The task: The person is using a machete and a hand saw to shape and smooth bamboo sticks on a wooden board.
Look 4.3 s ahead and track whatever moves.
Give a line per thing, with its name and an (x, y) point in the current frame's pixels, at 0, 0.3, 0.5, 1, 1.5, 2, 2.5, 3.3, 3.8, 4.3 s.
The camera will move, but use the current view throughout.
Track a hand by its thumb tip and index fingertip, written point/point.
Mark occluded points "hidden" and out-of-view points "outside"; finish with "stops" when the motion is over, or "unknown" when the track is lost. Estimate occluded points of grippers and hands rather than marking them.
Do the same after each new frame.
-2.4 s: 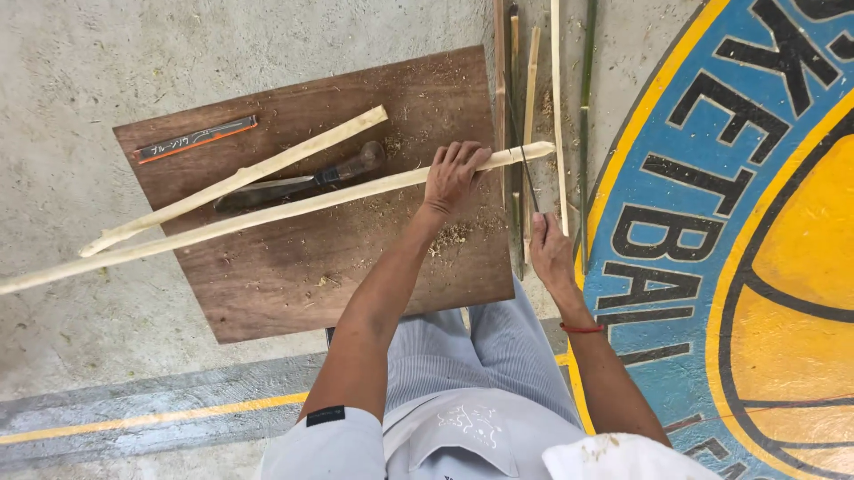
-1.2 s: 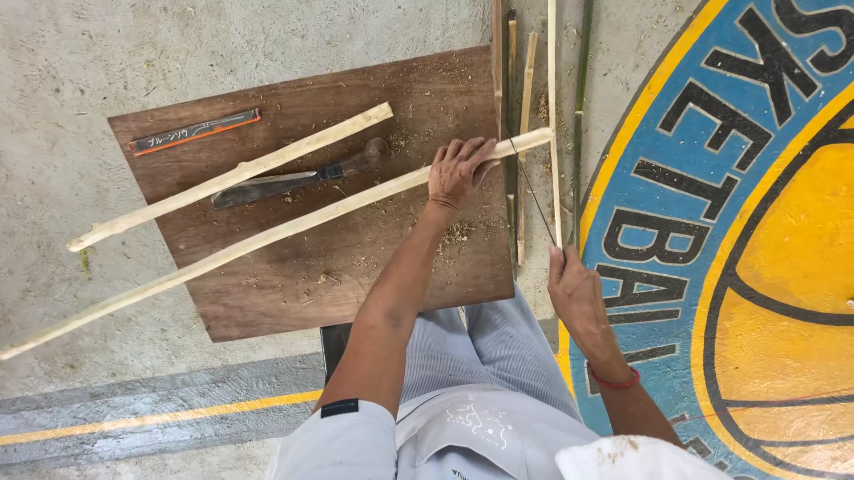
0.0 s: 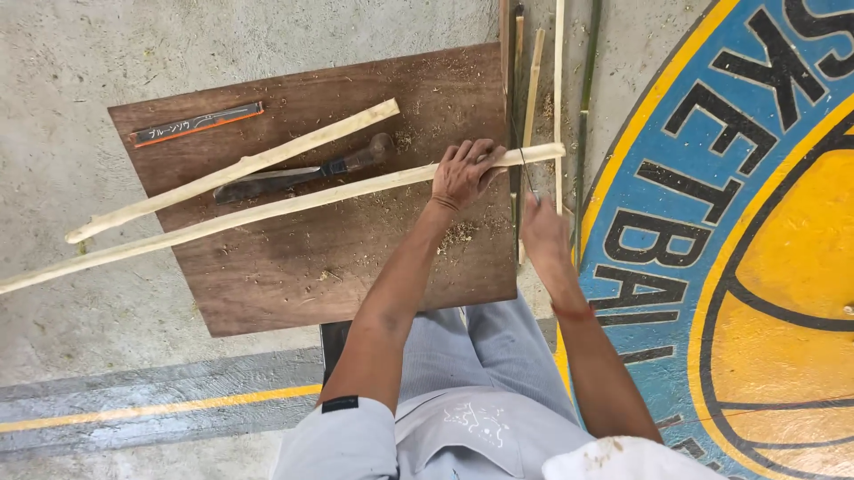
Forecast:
hand saw with grey handle: (524, 163) (538, 224) (528, 162) (527, 162) (531, 200) (540, 226) (547, 229) (525, 146) (529, 175) (529, 196)
right hand: (531, 196)/(538, 210) (546, 254)/(553, 260) (535, 195)/(542, 204) (535, 196)/(541, 206) (538, 236)/(546, 243) (546, 257)/(551, 261) (553, 267)/(557, 276) (532, 183)/(534, 192) (534, 209)/(540, 216) (538, 224)/(542, 231)

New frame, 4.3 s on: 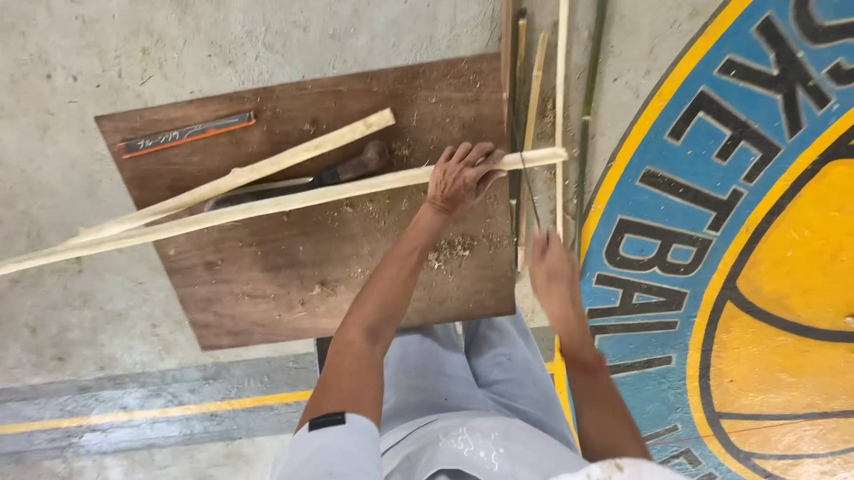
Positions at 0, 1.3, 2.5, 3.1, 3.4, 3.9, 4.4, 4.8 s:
long pale peeled stick: (275, 204) (272, 197) (271, 197) (266, 212) (269, 208) (259, 198) (258, 203) (263, 210)
hand saw with grey handle: (531, 197) (542, 213) (528, 174) (521, 159) (518, 151) (522, 154) (527, 160) (530, 170)
left hand: (505, 166)/(505, 143) (503, 162)/(503, 142) (506, 161)/(505, 141) (491, 106)/(481, 119) (494, 103)/(482, 116) (490, 105)/(482, 120) stops
right hand: (539, 227)/(543, 234) (553, 252)/(555, 271) (533, 209)/(540, 220) (527, 184)/(531, 199) (523, 167)/(530, 188) (532, 176)/(536, 200) (538, 181)/(544, 209) (542, 195)/(551, 214)

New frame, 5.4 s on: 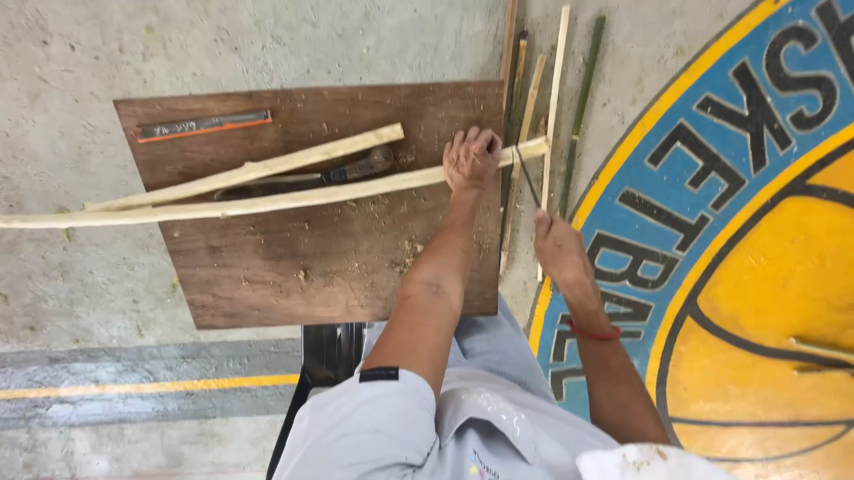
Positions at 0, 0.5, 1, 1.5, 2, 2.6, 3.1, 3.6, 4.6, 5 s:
long pale peeled stick: (264, 204) (269, 208) (269, 209) (271, 200) (270, 215) (268, 210) (273, 210) (273, 223) (275, 217) (275, 206)
hand saw with grey handle: (531, 188) (537, 193) (528, 170) (521, 153) (526, 183) (518, 171) (511, 168) (538, 179) (530, 192) (540, 218)
left hand: (494, 145)/(490, 151) (494, 144)/(489, 152) (495, 145)/(489, 153) (496, 146)/(491, 154) (498, 146)/(491, 155) (495, 148)/(488, 158) (494, 147)/(489, 159) (494, 143)/(488, 153) (494, 148)/(484, 158) (494, 192)/(491, 174)
right hand: (541, 210)/(540, 232) (551, 227)/(555, 202) (545, 186)/(539, 175) (529, 168)/(528, 154) (532, 205)/(536, 188) (525, 184)/(525, 177) (515, 179)/(515, 173) (549, 201)/(555, 186) (543, 223)/(549, 205) (550, 253)/(555, 229)

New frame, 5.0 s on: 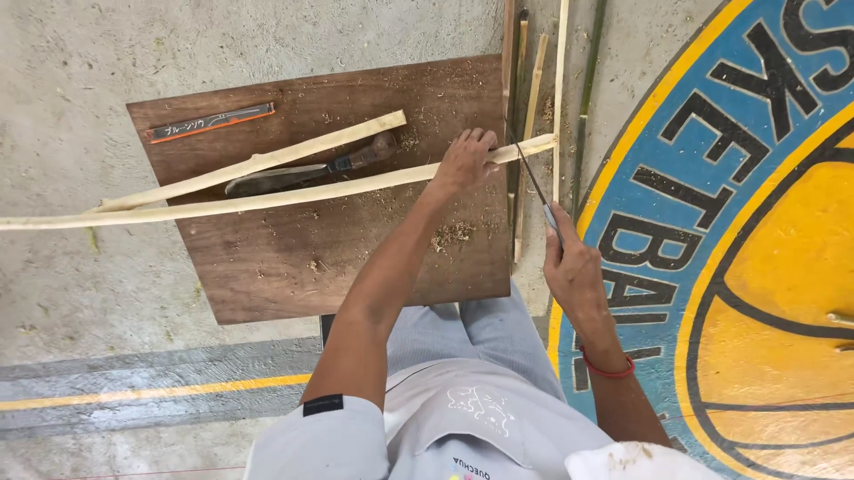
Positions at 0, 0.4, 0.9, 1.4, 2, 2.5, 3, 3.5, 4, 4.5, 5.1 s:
long pale peeled stick: (276, 199) (277, 191) (299, 200) (301, 205) (305, 203) (308, 205) (306, 205) (301, 212) stops
hand saw with grey handle: (539, 193) (540, 209) (538, 215) (533, 220) (510, 158) (506, 164) (509, 163) (519, 213) (523, 222) (513, 187) (517, 194)
left hand: (496, 168)/(492, 150) (491, 171)/(487, 153) (496, 162)/(486, 143) (503, 136)/(489, 140) stops
right hand: (551, 230)/(556, 204) (553, 256)/(558, 231) (547, 267)/(557, 242) (541, 263)/(547, 257) (514, 197)/(513, 200) (505, 205)/(511, 205) (513, 219)/(514, 221) (525, 256)/(526, 266) (529, 267)/(530, 276) (513, 234)/(518, 239) (520, 239)/(524, 246)

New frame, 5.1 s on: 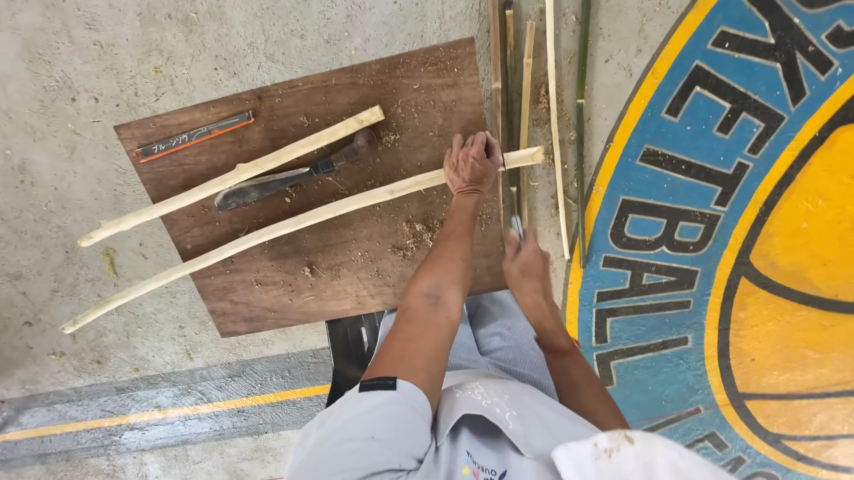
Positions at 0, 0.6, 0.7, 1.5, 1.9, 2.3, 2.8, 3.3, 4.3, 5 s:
long pale peeled stick: (298, 223) (299, 220) (293, 219) (305, 231) (307, 229) (296, 243) (304, 238) (305, 246) (279, 216) (283, 226)
hand saw with grey handle: (510, 193) (503, 157) (507, 195) (504, 166) (505, 162) (524, 231) (503, 164) (502, 160) (509, 144) (519, 212)
right hand: (514, 239)/(521, 245) (504, 193)/(511, 199) (510, 235)/(518, 240) (510, 201)/(515, 207) (514, 210)/(518, 213) (535, 281)/(542, 288) (509, 207)/(516, 212) (511, 198)/(518, 207) (515, 176)/(522, 188) (526, 258)/(530, 268)

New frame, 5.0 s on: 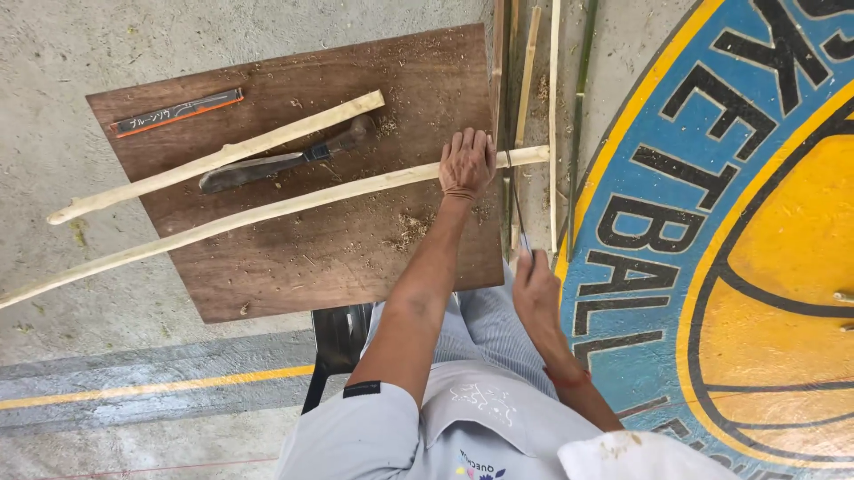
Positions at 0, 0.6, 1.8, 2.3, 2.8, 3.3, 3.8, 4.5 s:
hand saw with grey handle: (518, 207) (503, 138) (510, 147) (537, 238) (533, 241) (509, 162) (508, 150) (514, 137)
right hand: (523, 253)/(526, 263) (505, 180)/(506, 186) (512, 185)/(516, 170) (554, 283)/(557, 270) (551, 295)/(554, 282) (518, 197)/(520, 194) (516, 203)/(519, 189) (518, 173)/(518, 171)

